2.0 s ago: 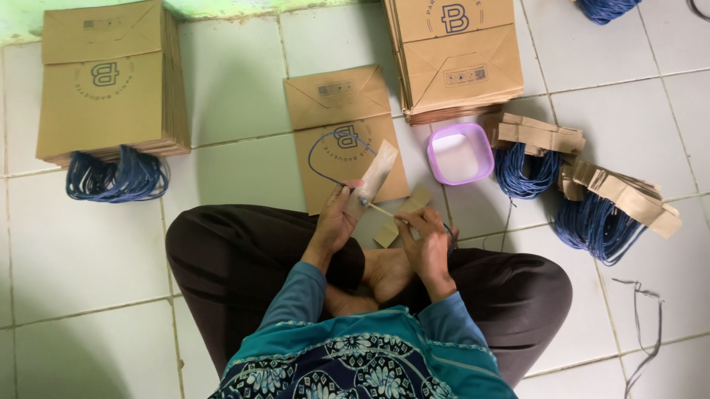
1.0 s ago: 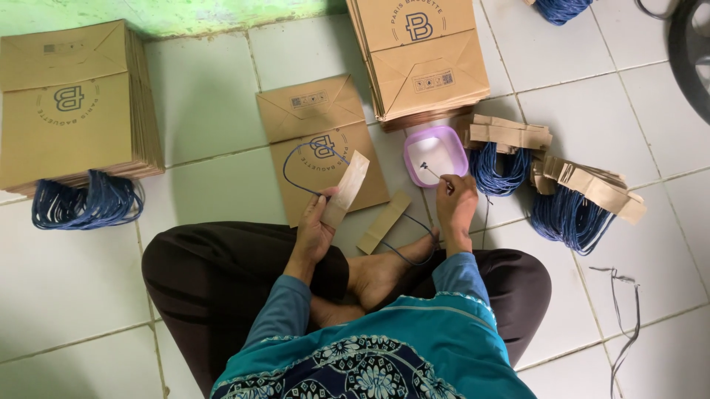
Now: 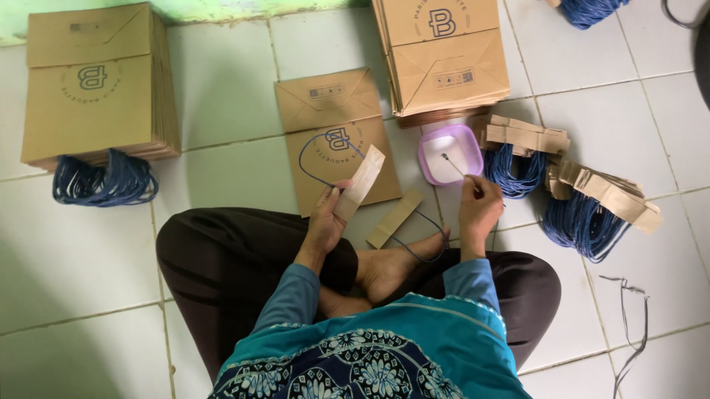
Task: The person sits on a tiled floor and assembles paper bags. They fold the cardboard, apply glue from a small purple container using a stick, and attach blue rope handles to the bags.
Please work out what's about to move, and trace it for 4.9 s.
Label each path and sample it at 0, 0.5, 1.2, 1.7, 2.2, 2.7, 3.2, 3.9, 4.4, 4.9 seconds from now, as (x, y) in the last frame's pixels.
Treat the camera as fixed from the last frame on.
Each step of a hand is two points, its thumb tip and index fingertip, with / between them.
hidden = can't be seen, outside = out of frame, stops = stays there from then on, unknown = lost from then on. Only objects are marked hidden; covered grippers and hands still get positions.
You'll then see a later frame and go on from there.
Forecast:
wooden glue stick: (456, 167) (365, 221) (373, 214) (368, 220) (370, 222) (362, 222) (361, 221) (388, 201) (455, 162) (441, 160)
blue rope handle with cardboard strip: (356, 181) (358, 183) (361, 182) (361, 183) (362, 185) (363, 185) (366, 185) (365, 184) (356, 180) (339, 167)
left hand: (335, 187)/(343, 181) (337, 187)/(346, 182) (342, 190)/(351, 185) (342, 191)/(350, 185) (342, 190)/(350, 186) (343, 190)/(353, 185) (345, 190)/(356, 185) (344, 190)/(353, 186) (337, 186)/(346, 181) (323, 181)/(331, 171)
right hand: (468, 182)/(468, 179) (383, 227)/(380, 222) (392, 222)/(389, 216) (388, 227)/(384, 222) (389, 228)/(385, 223) (381, 229)/(375, 224) (374, 228)/(373, 222) (401, 215)/(399, 211) (461, 179)/(463, 176) (349, 228)/(340, 221)

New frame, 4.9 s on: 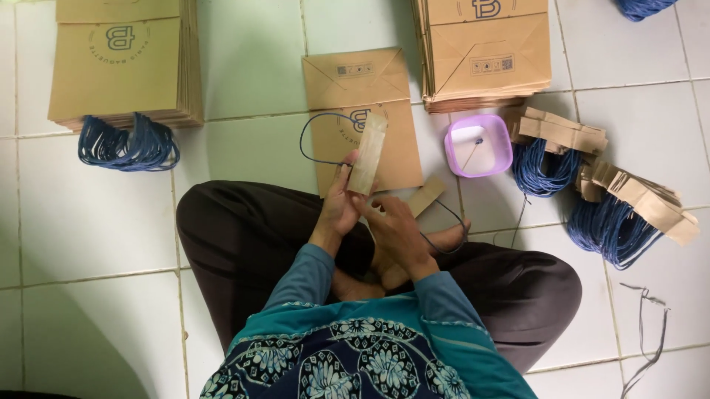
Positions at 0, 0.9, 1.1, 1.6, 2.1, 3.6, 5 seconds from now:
blue rope handle with cardboard strip: (363, 153) (365, 153) (365, 152) (414, 186) (426, 166) (389, 178) (383, 191)
brown paper bag with logo: (362, 120) (362, 120) (362, 120) (362, 120) (362, 120) (357, 106) (361, 108)
left hand: (346, 166)/(355, 156) (347, 167)/(355, 157) (347, 167)/(355, 158) (387, 196)/(404, 189) (380, 189)/(389, 171) (357, 163)/(356, 161) (365, 172)/(362, 173)
right hand: (368, 216)/(360, 208) (371, 218)/(371, 214) (372, 214)/(377, 215) (452, 180)/(429, 182) (450, 185)/(449, 183) (414, 185)/(416, 181) (401, 183)/(402, 183)

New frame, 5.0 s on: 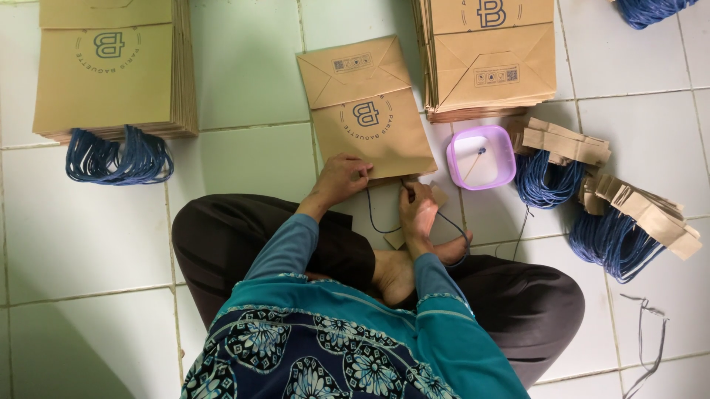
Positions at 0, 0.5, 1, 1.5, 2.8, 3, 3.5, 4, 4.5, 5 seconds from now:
right hand: (404, 188)/(406, 188) (404, 188)/(407, 188) (405, 189)/(407, 187) (405, 188)/(407, 187) (370, 201)/(374, 196) (370, 201)/(374, 197) (374, 197)/(379, 195) (409, 192)/(409, 184) stops

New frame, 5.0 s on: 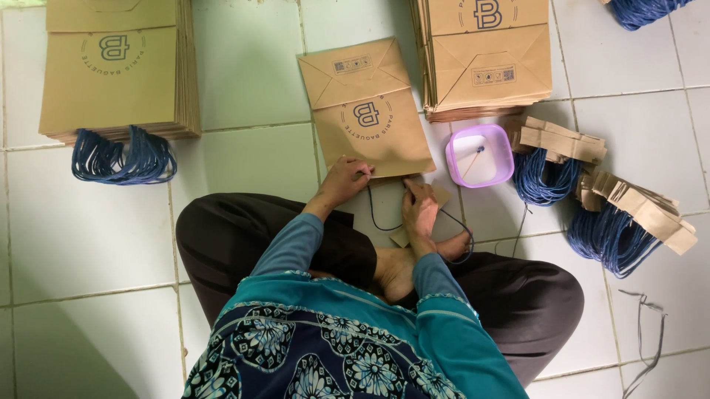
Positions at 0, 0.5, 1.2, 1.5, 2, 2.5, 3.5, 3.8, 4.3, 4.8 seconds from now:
blue rope handle with cardboard strip: (387, 193) (386, 193) (388, 191) (387, 191) (388, 191) (388, 190) (388, 178) stops
left hand: (372, 178)/(371, 176) (371, 178)/(371, 176) (372, 176)/(371, 175) (372, 176)/(371, 174) (371, 176)/(371, 174) (372, 176)/(370, 175) (363, 163)/(364, 165) (362, 160)/(363, 163) (365, 164)/(367, 163) (395, 206)/(394, 184)
right hand: (409, 189)/(406, 181) (410, 190)/(405, 180) (376, 198)/(379, 192) (369, 199)/(373, 195) (371, 201)/(371, 194) (368, 198)/(372, 195) (400, 177)/(413, 180) (389, 179)/(399, 171) (399, 167)/(403, 159) (404, 171)/(407, 177)

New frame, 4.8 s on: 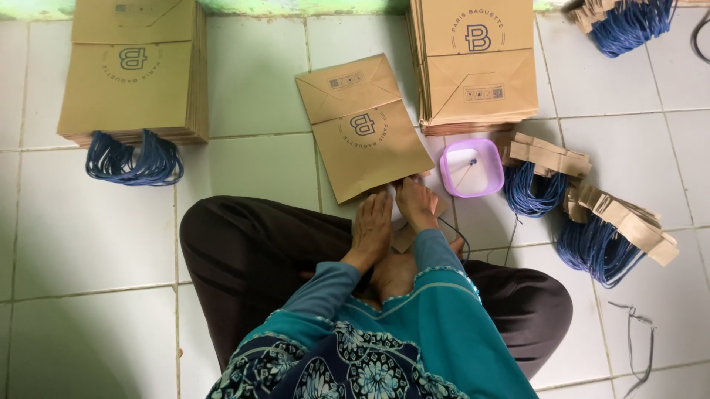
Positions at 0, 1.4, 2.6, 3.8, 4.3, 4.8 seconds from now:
blue rope handle with cardboard strip: (388, 195) (382, 191) (374, 193) (373, 193) (373, 196) (381, 199)
left hand: (391, 219)/(390, 198) (376, 195)/(363, 181) (376, 202)/(365, 185) (375, 202)/(369, 186) (373, 203)/(367, 187) (380, 207)/(370, 183)
right hand: (401, 186)/(403, 192) (393, 185)/(403, 178) (371, 178)/(385, 168) (364, 184)/(369, 180) (358, 187)/(372, 176) (414, 219)/(418, 203)

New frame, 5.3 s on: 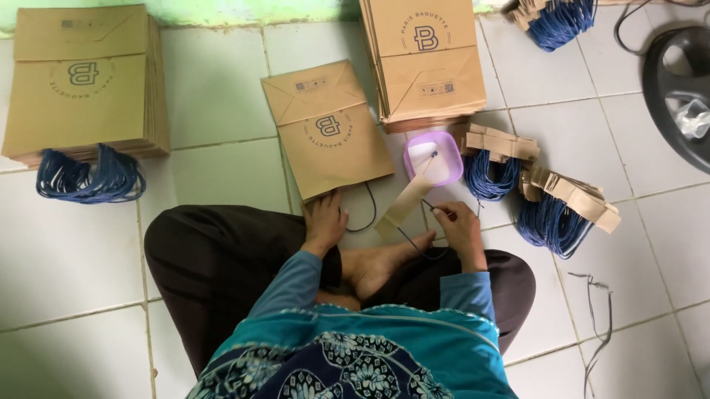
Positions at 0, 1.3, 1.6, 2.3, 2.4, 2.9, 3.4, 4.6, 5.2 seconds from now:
wooden glue stick: (427, 165) (435, 160) (433, 167) (425, 174) (430, 172) (392, 194) (386, 197) (386, 196) (380, 202)
blue rope handle with cardboard strip: (406, 204) (350, 194) stops
left hand: (347, 211)/(340, 192) (348, 197)/(368, 194) (349, 198)/(368, 193) (356, 201)/(370, 197) (357, 201)/(370, 195) (355, 197)/(368, 191) (362, 200)/(373, 190) (365, 207)/(373, 192) (365, 206)/(373, 194)
right hand: (432, 210)/(434, 207) (442, 174)/(440, 175) (444, 180)/(442, 180) (441, 181)/(437, 182) (446, 180)/(442, 180) (407, 209)/(406, 206) (397, 215)/(396, 210) (395, 215)/(394, 209) (393, 219)/(392, 212)

